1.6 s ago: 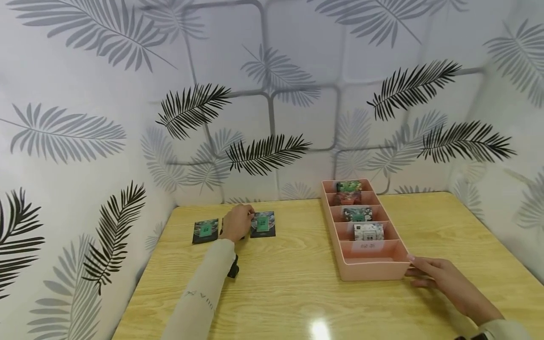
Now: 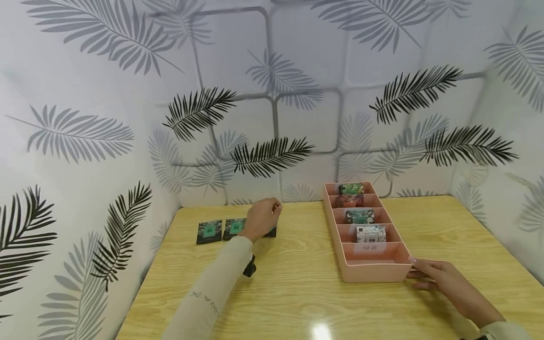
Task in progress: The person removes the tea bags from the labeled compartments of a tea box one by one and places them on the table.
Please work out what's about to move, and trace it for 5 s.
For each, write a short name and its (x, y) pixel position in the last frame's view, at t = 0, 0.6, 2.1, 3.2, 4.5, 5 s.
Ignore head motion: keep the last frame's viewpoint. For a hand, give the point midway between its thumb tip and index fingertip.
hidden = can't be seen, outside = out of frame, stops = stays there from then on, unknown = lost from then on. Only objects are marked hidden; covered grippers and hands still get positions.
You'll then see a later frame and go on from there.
white and black tea bag: (371, 234) (371, 234) (371, 234) hidden (372, 228) (364, 222)
left hand: (283, 205) (313, 207) (347, 228) unknown

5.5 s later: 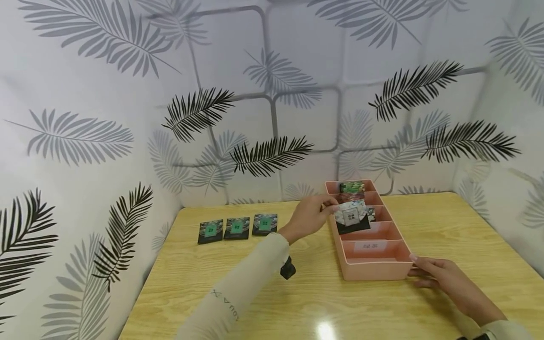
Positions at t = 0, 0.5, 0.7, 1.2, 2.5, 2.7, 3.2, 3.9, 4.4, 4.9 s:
white and black tea bag: (352, 217) (333, 215) (324, 213) (311, 215) (295, 222) (294, 222) (292, 221) (294, 225) stops
left hand: (335, 205) (319, 202) (311, 201) (299, 202) (287, 209) (286, 209) (284, 208) (282, 209) (289, 207) (307, 204)

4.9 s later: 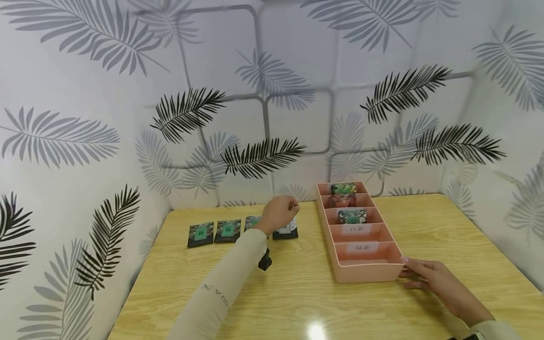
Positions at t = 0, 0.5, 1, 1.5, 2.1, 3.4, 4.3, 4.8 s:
teal and black floral tea bag: (351, 217) (351, 217) (351, 217) (351, 217) (356, 217) (364, 218) (357, 209) (351, 209)
left hand: (299, 205) (319, 205) (336, 207) (339, 212) (340, 208) (353, 211) (343, 197) (337, 196)

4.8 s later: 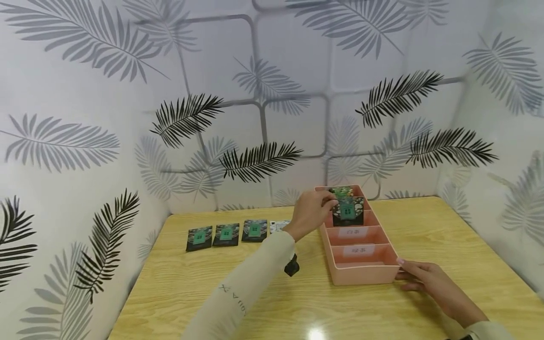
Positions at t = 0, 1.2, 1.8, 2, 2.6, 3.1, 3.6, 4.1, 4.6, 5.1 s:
teal and black floral tea bag: (348, 212) (306, 227) (280, 237) (271, 237) (247, 243) (226, 251) (213, 261) (199, 266) (193, 270) (190, 269)
left hand: (334, 199) (294, 212) (270, 221) (262, 221) (240, 225) (222, 231) (213, 239) (200, 244) (196, 248) (192, 250)

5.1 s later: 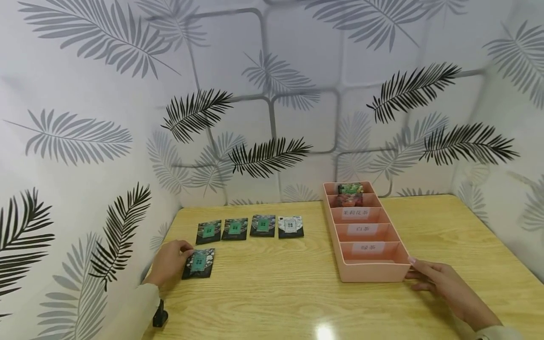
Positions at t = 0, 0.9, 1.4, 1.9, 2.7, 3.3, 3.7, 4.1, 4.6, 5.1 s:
left hand: (201, 244) (212, 236) (232, 224) (258, 212) (297, 203) (326, 200) (335, 198) (338, 199) stops

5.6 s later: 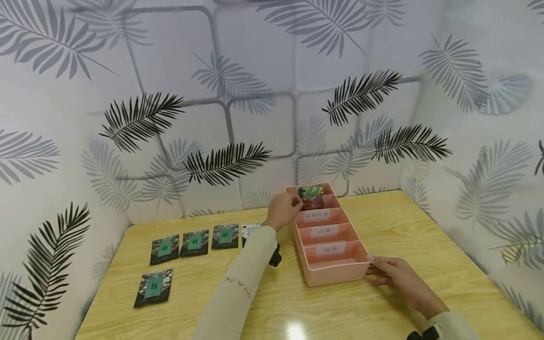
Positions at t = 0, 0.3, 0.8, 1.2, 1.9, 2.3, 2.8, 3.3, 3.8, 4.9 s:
red and black tea bag: (312, 203) (310, 202) (304, 201) (302, 197) (292, 204) (280, 213) (273, 222) (258, 234) (246, 245) (216, 269)
left hand: (302, 201) (300, 199) (295, 194) (292, 190) (281, 195) (271, 202) (262, 209) (248, 220) (238, 229) (210, 249)

